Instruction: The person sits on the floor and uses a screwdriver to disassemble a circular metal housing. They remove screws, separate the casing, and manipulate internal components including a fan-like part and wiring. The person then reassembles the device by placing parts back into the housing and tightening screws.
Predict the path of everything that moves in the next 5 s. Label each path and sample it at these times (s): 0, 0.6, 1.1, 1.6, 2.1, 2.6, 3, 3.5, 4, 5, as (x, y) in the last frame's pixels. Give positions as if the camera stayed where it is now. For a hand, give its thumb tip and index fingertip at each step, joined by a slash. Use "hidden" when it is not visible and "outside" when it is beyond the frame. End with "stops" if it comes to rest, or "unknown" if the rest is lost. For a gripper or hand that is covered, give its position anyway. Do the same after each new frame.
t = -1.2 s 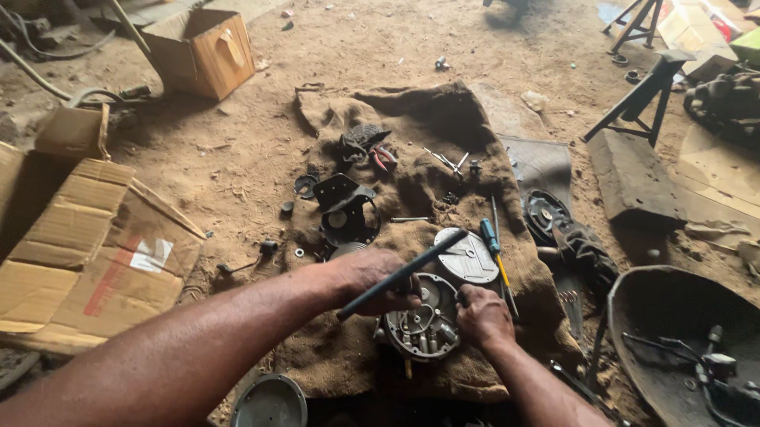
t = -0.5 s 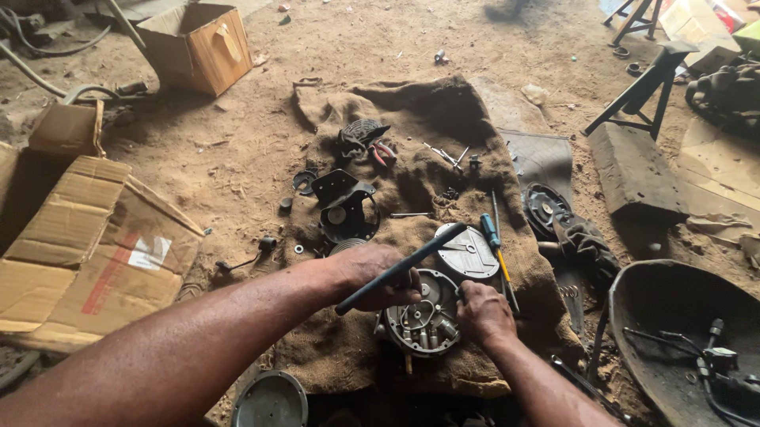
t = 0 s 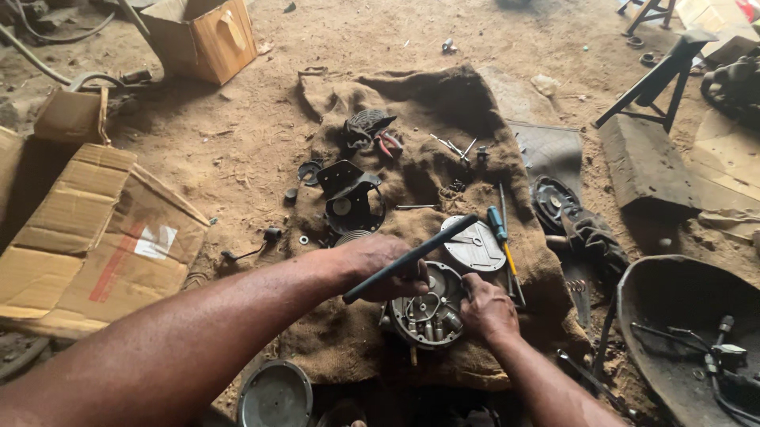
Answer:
right hand: (468, 300)/(467, 284) (468, 309)/(468, 287) (462, 306)/(466, 285) (445, 310)/(450, 311) (462, 297)/(476, 290) (463, 300)/(477, 295) (462, 301)/(476, 295) (446, 304)/(453, 305) (442, 317)/(453, 310) (441, 307)/(449, 308)

